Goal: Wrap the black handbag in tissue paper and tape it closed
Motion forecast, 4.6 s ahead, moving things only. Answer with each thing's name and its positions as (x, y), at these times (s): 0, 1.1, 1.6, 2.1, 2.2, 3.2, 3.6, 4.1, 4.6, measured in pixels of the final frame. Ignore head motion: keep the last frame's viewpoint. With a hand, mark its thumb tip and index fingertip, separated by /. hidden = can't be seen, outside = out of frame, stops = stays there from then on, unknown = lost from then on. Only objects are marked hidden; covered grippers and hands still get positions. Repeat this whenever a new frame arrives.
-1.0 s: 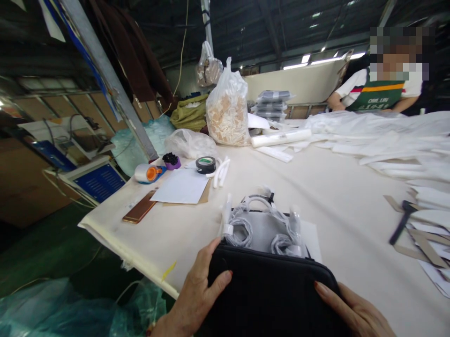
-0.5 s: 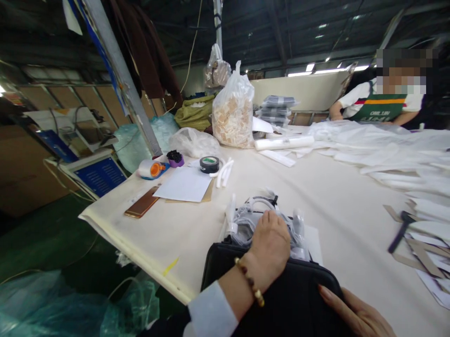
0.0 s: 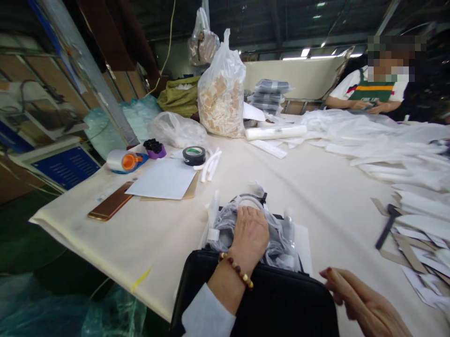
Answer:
black handbag with wrapped handles: (256, 286) (252, 282) (244, 275) (253, 272) (251, 278) (243, 271) (247, 258) (245, 248) (242, 238)
left hand: (258, 223)/(259, 221) (258, 223)/(261, 221) (250, 214)/(251, 213) (262, 217)/(266, 214) (261, 221)/(263, 219) (249, 213)/(252, 213) (248, 210)/(250, 216) (246, 209)/(248, 217) (245, 209)/(246, 217)
right hand: (322, 276)/(319, 291) (288, 240)/(278, 233) unknown

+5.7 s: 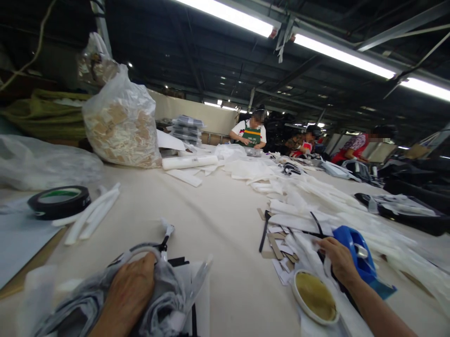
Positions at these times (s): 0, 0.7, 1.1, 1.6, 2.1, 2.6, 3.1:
black handbag with wrapped handles: (127, 318) outside outside outside outside outside outside
strip of white tissue paper: hidden (300, 248) (318, 269) (288, 282) (272, 298) (263, 294) (243, 273)

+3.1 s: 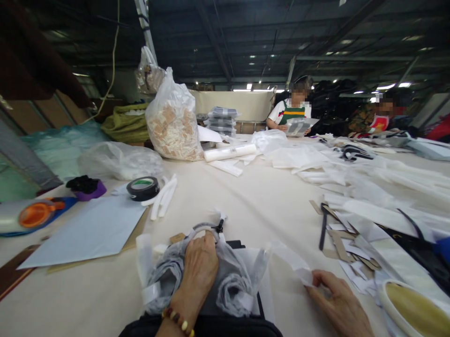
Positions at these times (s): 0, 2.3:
black handbag with wrapped handles: (202, 314) (206, 296)
left hand: (205, 245)/(211, 244) (199, 239)/(209, 235)

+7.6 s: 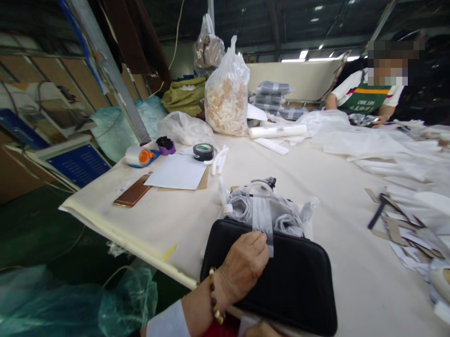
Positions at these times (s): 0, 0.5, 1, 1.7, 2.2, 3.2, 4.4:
strip of white tissue paper: (263, 229) (264, 224) (264, 225) (262, 232) (254, 231) stops
left hand: (268, 254)/(269, 251) (268, 255)/(269, 251) (271, 259)/(270, 255) (263, 251)/(268, 256) (266, 253)/(266, 263) (266, 269)/(265, 273) (262, 277)/(266, 255)

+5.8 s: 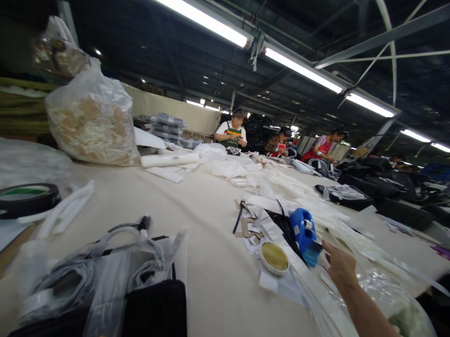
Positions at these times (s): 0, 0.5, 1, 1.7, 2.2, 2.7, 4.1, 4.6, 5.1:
strip of white tissue paper: (109, 292) (111, 298) (113, 308) (119, 296) (117, 290) (116, 287) (117, 306) (117, 309) (115, 312)
piece of clear tape: hidden hidden hidden outside outside hidden (109, 329) (115, 318) (111, 325)

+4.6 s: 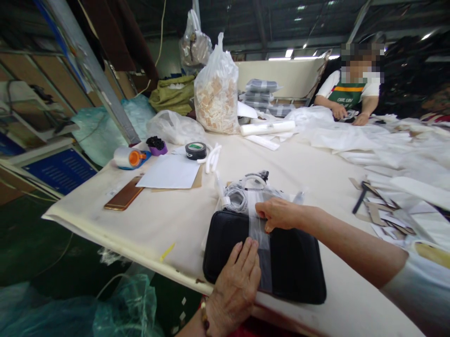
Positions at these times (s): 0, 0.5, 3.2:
left hand: (254, 275)/(260, 257) (251, 277)/(258, 259) (257, 284)/(259, 260)
right hand: (270, 230)/(263, 220) (267, 241)/(259, 220) (306, 271)/(315, 286)

